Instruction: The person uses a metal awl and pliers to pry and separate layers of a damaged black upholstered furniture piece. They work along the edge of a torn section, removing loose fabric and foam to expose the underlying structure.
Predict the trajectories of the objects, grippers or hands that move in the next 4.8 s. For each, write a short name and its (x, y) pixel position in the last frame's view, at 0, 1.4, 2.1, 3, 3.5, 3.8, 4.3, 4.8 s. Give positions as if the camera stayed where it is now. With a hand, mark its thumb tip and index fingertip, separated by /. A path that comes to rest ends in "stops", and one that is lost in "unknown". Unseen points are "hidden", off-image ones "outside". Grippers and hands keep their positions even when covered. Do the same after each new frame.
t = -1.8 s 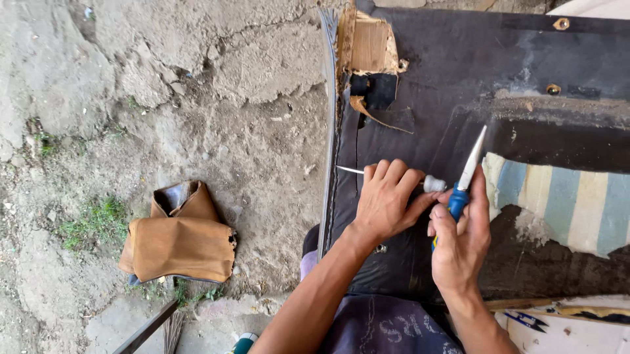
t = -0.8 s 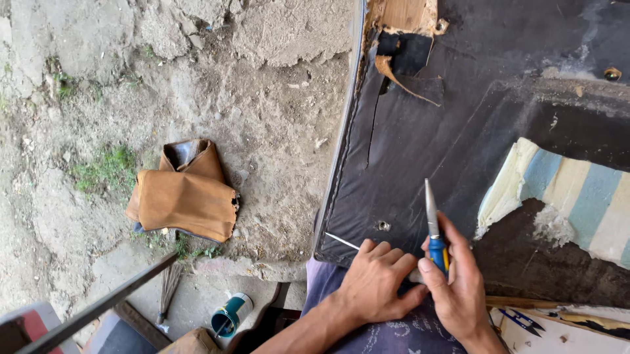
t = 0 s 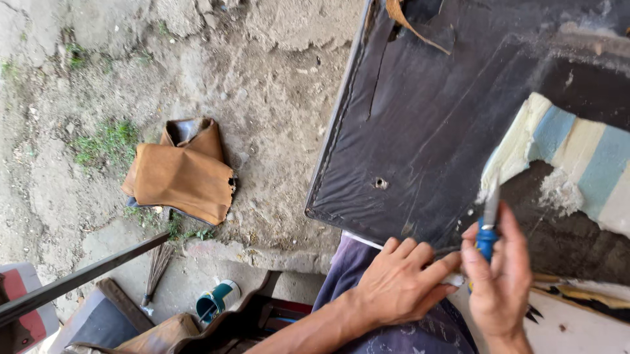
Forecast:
metal awl with gray handle: (399, 255) (394, 162) (395, 182) (399, 146) (395, 163) (386, 171) (381, 190) (381, 178)
blue and yellow needle-nose pliers: (486, 233) (451, 154) (454, 138) (484, 136) (459, 143) (522, 109) (525, 107) (443, 152)
left hand: (453, 291)/(459, 260) (410, 171)/(410, 161) (416, 192)/(409, 180) (419, 146)/(411, 143) (416, 166)/(409, 160) (407, 176)/(400, 168) (401, 196)/(391, 180) (398, 181)/(391, 174)
right hand: (468, 248)/(498, 205) (431, 197)/(437, 136) (426, 185)/(426, 116) (461, 175)/(470, 113) (435, 190)/(436, 124) (462, 186)/(478, 95) (428, 191)/(450, 107) (421, 196)/(402, 135)

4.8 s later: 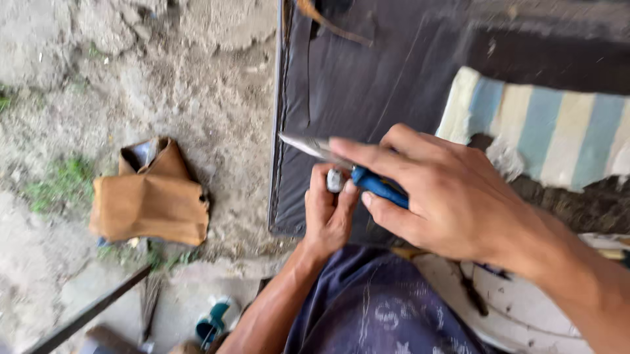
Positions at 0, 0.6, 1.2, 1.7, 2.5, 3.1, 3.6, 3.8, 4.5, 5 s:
metal awl with gray handle: (335, 181) (354, 141) (369, 159) (364, 212) (367, 213) (363, 212) (399, 256) (405, 224) (363, 121) (332, 63)
blue and yellow needle-nose pliers: (358, 174) (402, 133) (429, 146) (439, 144) stops
torn black upholstered panel: (450, 81) (450, 81) (450, 81) (450, 81) (446, 81) (445, 85) (457, 79) (451, 79) (456, 78) (459, 57)
left hand: (352, 181)/(344, 175) (368, 139)/(357, 138) (386, 144)/(379, 133) (342, 154)/(378, 148) (290, 218)/(281, 207) (283, 217)/(277, 205) (282, 217)/(265, 206) (278, 203)/(253, 183) (296, 113)/(278, 99) (296, 72)/(269, 56)
right hand: (365, 203)/(334, 146) (402, 164)/(397, 105) (400, 184)/(416, 143) (368, 221)/(362, 196) (373, 214)/(388, 198) (364, 208)/(385, 194) (411, 258)/(416, 265) (417, 236)/(412, 219) (367, 136)/(361, 107) (338, 73)/(330, 46)

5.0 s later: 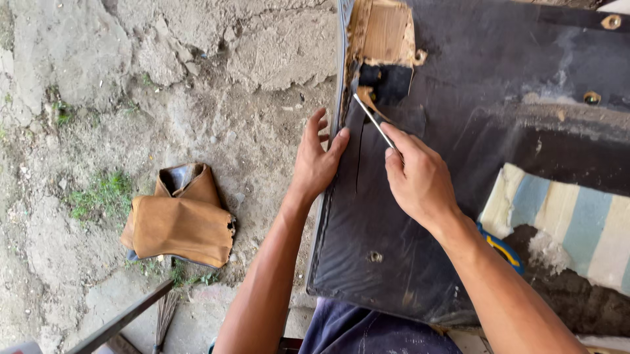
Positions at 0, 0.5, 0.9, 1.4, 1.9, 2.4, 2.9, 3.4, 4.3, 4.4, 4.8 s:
metal awl with gray handle: (386, 138) (392, 100) (390, 68) (386, 58) (399, 62) (391, 77) (413, 52) (402, 58) (402, 49) (403, 47) (398, 66)
left hand: (346, 129)/(321, 106) (325, 73)/(328, 69) (326, 69)/(309, 33) (382, 51)/(336, 30) (383, 62)/(341, 41) (385, 60)/(344, 39) (390, 58)/(353, 38) (392, 59)/(356, 37) (388, 63)/(358, 44) (388, 63)/(358, 45) (379, 50)/(358, 41)
right hand: (391, 148)/(386, 122) (397, 114)/(397, 91) (398, 82)/(397, 59) (404, 90)/(395, 59) (414, 86)/(409, 60) (400, 90)/(391, 76) (424, 73)/(423, 49) (423, 87)/(412, 55) (421, 73)/(411, 42) (423, 70)/(412, 41) (403, 86)/(396, 69)

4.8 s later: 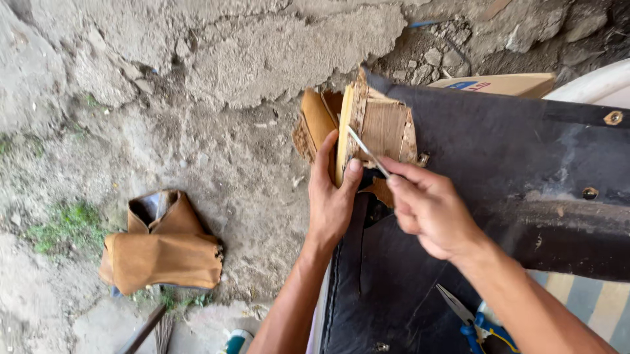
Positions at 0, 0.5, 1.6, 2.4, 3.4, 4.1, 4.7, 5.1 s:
metal awl with gray handle: (379, 165) (382, 169) (386, 146) (397, 140) (390, 144) (390, 154) (379, 157) (390, 162)
left hand: (359, 161)/(334, 133) (370, 167)/(336, 139) (372, 167)/(339, 141) stops
right hand: (386, 190)/(377, 165) (397, 195)/(389, 170) (406, 174)/(400, 143) (408, 160)/(403, 130) (400, 161)/(390, 135) (410, 182)/(400, 149) (405, 192)/(386, 154) (412, 185)/(396, 152)

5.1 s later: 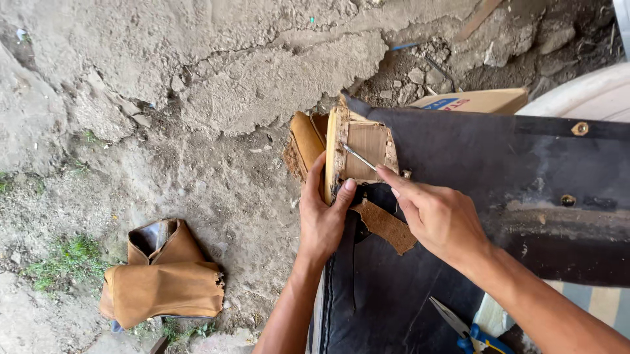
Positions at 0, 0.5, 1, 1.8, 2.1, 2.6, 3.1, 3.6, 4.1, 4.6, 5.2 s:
metal awl with gray handle: (375, 169) (349, 168) (359, 179) (354, 194) (351, 194) (330, 202) (357, 213) (369, 193) (361, 210) (375, 208) (444, 227)
left hand: (354, 177)/(328, 150) (356, 174)/(332, 145) (356, 177)/(328, 148) (351, 192)/(324, 149) (337, 185)/(322, 148) (360, 183)/(323, 148) (355, 182)/(320, 146) (343, 180)/(317, 149) (303, 174)/(314, 153) (346, 174)/(328, 164) (343, 159)/(322, 168)
right hand: (397, 191)/(380, 160) (370, 173)/(353, 155) (395, 198)/(381, 168) (399, 222)/(380, 189) (390, 223)/(377, 185) (378, 233)/(369, 196) (384, 222)/(361, 196) (396, 201)/(391, 185) (377, 213)/(367, 234) (384, 204)/(390, 212) (444, 223)/(450, 216)

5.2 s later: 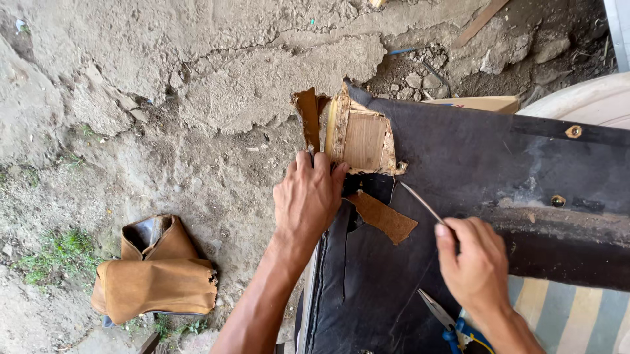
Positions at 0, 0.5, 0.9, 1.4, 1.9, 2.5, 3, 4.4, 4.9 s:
metal awl with gray handle: (435, 216) (424, 246) (418, 252) stops
blue and yellow needle-nose pliers: (455, 328) (455, 328) (455, 332) (458, 346) (327, 237) (340, 235) (342, 232) (447, 322) (519, 251)
left hand: (343, 160)/(322, 168) (334, 165)/(327, 174) (297, 184)/(301, 193) (264, 234)/(273, 224) (301, 230)/(300, 221) (307, 222)/(300, 210) (310, 224)/(293, 204) (407, 274)/(407, 266) (315, 196)/(278, 168)
right hand: (438, 225)/(444, 219) (427, 314)/(440, 289) (438, 336)/(457, 309) (435, 323)/(439, 291) (359, 245)/(327, 214) (344, 239)/(345, 219) (347, 239)/(344, 217) (449, 341)/(427, 292) (493, 261)/(531, 230)

